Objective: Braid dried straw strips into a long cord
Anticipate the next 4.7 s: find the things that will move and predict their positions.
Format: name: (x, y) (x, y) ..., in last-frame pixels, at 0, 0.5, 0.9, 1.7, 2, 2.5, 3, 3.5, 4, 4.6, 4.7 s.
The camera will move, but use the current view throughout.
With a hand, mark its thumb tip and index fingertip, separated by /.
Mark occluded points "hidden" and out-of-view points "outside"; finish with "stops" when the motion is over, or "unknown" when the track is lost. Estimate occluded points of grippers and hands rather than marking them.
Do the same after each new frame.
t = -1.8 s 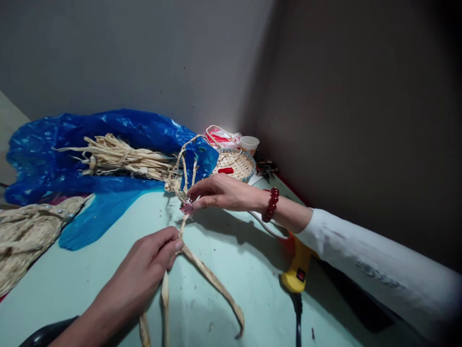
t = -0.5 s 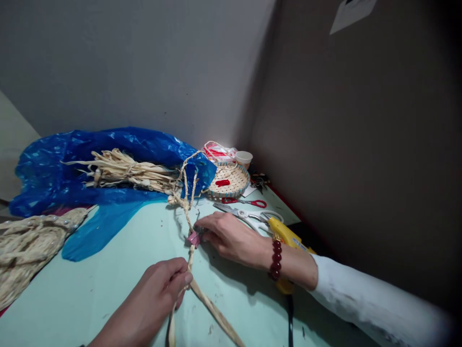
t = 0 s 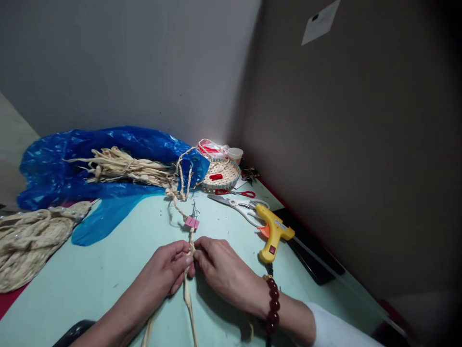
left hand: (199, 255)/(194, 267) (189, 253)/(183, 277) (193, 269)/(199, 280) (204, 259)/(206, 259) (198, 255)/(197, 274) (198, 252)/(186, 269) (199, 253)/(188, 271) (199, 256)/(192, 270) (195, 261)/(186, 279) (204, 288)/(209, 296) (194, 310)/(205, 289)
right hand: (197, 250)/(194, 266) (199, 252)/(194, 263) (199, 253)/(199, 272) (198, 254)/(194, 266) (199, 253)/(199, 258) (210, 259)/(210, 270) (194, 298)/(187, 284) (207, 255)/(208, 247) (194, 254)/(202, 274) (202, 260)/(212, 276) (199, 261)/(198, 281)

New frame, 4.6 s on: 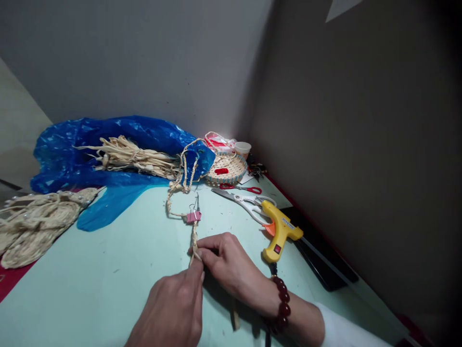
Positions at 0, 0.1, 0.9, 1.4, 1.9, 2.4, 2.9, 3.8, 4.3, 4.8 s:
left hand: (202, 282)/(207, 291) (191, 303)/(204, 283) (205, 251)/(201, 258) (199, 252)/(188, 269) (201, 253)/(189, 271) (201, 257)/(195, 273) (194, 264)/(190, 281) unknown
right hand: (201, 253)/(211, 270) (198, 254)/(196, 274) (203, 251)/(202, 269) (210, 258)/(222, 275) (185, 306)/(187, 305) (198, 259)/(193, 253) (199, 255)/(204, 273) (197, 260)/(195, 277) (199, 254)/(190, 267) (204, 257)/(201, 268)

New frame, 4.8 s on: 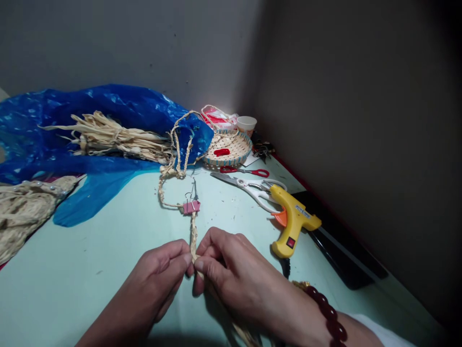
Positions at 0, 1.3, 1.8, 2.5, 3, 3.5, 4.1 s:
left hand: (202, 251)/(189, 274) (196, 267)/(184, 296) (190, 279)/(194, 305) (190, 260)/(186, 280) (200, 259)/(192, 272) (203, 265)/(187, 288) (208, 271)/(188, 294)
right hand: (201, 258)/(198, 271) (196, 262)/(196, 278) (201, 264)/(203, 283) (196, 261)/(190, 286) (199, 267)/(194, 258) (211, 275)/(225, 302) (186, 300)/(191, 290)

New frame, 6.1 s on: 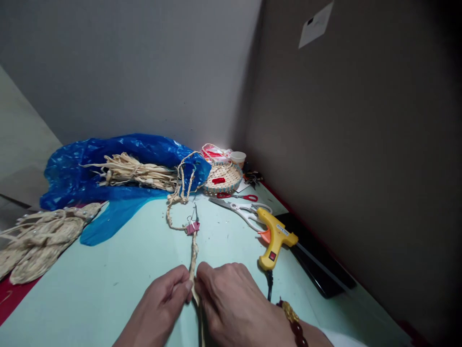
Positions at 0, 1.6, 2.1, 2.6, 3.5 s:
left hand: (200, 276)/(186, 297) (190, 291)/(174, 332) unknown
right hand: (206, 291)/(203, 295) (195, 283)/(196, 302) (197, 293)/(211, 309) (196, 291)/(191, 317) (204, 298)/(202, 297)

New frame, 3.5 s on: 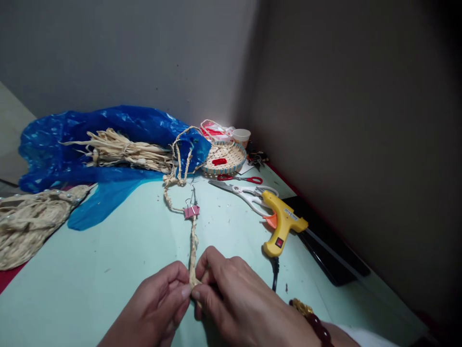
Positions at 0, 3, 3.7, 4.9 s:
braided straw cord: (193, 243) hidden (159, 224) hidden
pink binder clip: (191, 211) (186, 202) stops
right hand: (204, 288)/(201, 287) (184, 186)/(186, 183) (185, 194)/(187, 189) (195, 198)/(195, 199)

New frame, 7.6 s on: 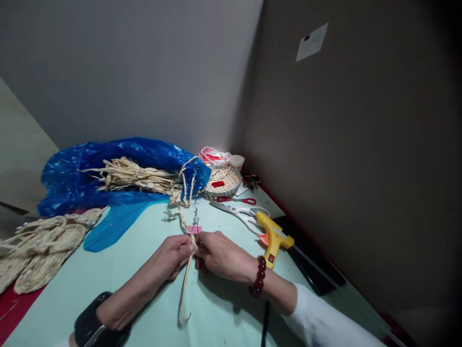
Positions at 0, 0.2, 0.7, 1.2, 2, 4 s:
left hand: (199, 243)/(189, 256) (197, 246)/(189, 261) (194, 246)/(191, 267) (197, 264)/(200, 274) (204, 246)/(199, 259) (187, 241)/(185, 257)
right hand: (200, 254)/(198, 262) (203, 252)/(197, 253) (200, 243)/(198, 253) (201, 248)/(198, 257) (202, 252)/(198, 256) (199, 225)/(202, 221)

